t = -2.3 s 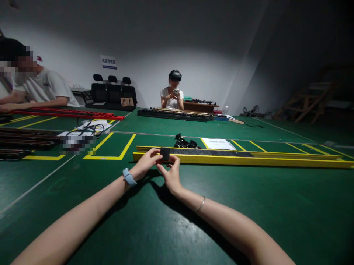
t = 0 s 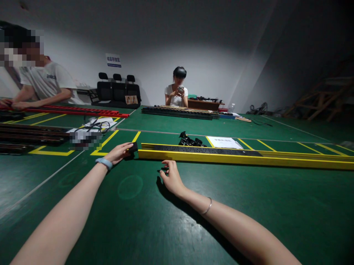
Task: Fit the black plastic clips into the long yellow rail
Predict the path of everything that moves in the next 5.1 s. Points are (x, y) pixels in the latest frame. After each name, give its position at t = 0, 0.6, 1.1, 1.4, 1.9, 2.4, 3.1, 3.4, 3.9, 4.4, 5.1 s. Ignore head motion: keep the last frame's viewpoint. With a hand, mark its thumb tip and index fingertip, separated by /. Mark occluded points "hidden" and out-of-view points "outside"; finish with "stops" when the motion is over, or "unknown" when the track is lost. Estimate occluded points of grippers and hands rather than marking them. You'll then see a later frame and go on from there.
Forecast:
black square plastic clip: (132, 149) (135, 149) (135, 150) (136, 150) (135, 148) (136, 149) (136, 148) (136, 148) (137, 148) (138, 149) (140, 147)
left hand: (134, 146)/(134, 144) (136, 146)/(137, 143) (137, 145)/(137, 144) (138, 144)/(137, 144) (139, 144)/(138, 143) (140, 144)/(139, 144) (139, 142)/(139, 145) (139, 142)/(137, 143) (140, 142)/(137, 143) (141, 146)/(140, 142) (144, 144)/(142, 143)

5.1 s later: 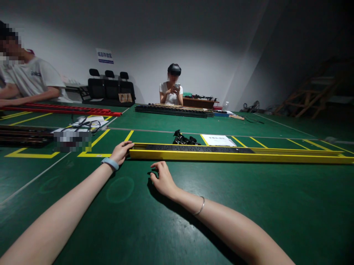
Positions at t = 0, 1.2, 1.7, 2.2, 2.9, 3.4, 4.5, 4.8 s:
black square plastic clip: (131, 147) (133, 147) (136, 147) stops
left hand: (135, 144)/(134, 142) (132, 142)/(129, 142) (131, 144)/(133, 148) (131, 144)/(136, 149) stops

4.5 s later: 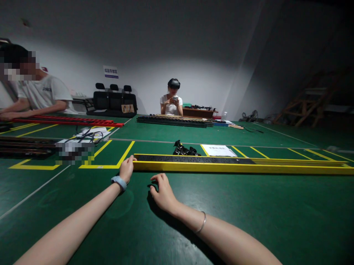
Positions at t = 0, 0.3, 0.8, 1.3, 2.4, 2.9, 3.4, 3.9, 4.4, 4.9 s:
long yellow rail: (241, 166) (241, 166) (241, 166) (241, 166) (240, 170) (201, 175) (175, 173) (165, 173) stops
left hand: (133, 156)/(136, 161) (133, 156)/(136, 161) (133, 157)/(136, 161) (127, 156)/(131, 157) (136, 173)/(127, 171) (63, 169)/(52, 175) (60, 173)/(54, 171) (179, 182)/(181, 172) (173, 180)/(175, 168) (173, 181)/(175, 169)
right hand: (154, 187)/(151, 182) (154, 187)/(151, 181) (153, 187)/(151, 181) (153, 187)/(151, 181) (211, 165)/(212, 158) (238, 177)/(238, 172) (212, 175)/(214, 173) (180, 177)/(176, 168) (178, 177)/(174, 167) (182, 176)/(177, 168)

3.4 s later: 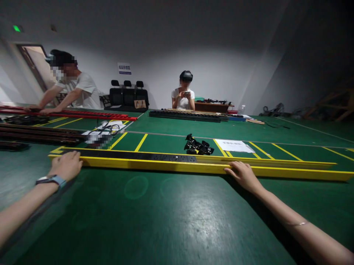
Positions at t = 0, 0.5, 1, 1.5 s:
long yellow rail: (188, 164) (177, 164) stops
left hand: (88, 158)/(83, 156) (191, 173)/(194, 163) (185, 171)/(187, 160) (185, 172)/(187, 160)
right hand: (226, 170)/(228, 168) (193, 168)/(189, 160) (191, 168)/(187, 159) (194, 168)/(190, 160)

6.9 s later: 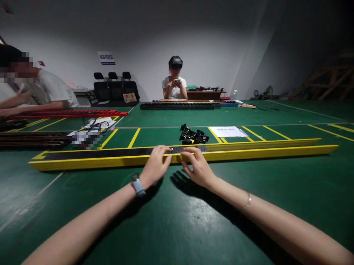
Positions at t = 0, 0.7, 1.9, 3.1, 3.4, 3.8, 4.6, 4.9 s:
right hand: (187, 164)/(182, 153) (181, 163)/(176, 151) (179, 163)/(177, 151) (181, 162)/(179, 151) (179, 165)/(173, 154) (179, 166)/(171, 153) (178, 162)/(174, 152) (180, 160)/(177, 151)

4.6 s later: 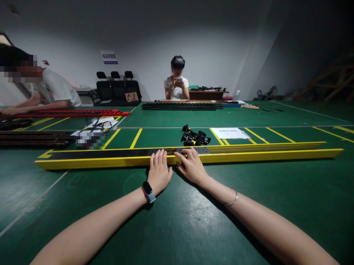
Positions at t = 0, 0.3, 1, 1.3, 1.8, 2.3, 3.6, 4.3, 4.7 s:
long yellow rail: (186, 157) (186, 157) (186, 157) (184, 157) (195, 156) (210, 155) (200, 155) stops
right hand: (179, 164)/(175, 153) (181, 162)/(179, 153) (181, 164)/(176, 152) (178, 162)/(171, 155) (178, 159)/(174, 156) (197, 156)/(195, 154) (185, 163)/(179, 154) (187, 161)/(182, 152) (188, 159)/(185, 151)

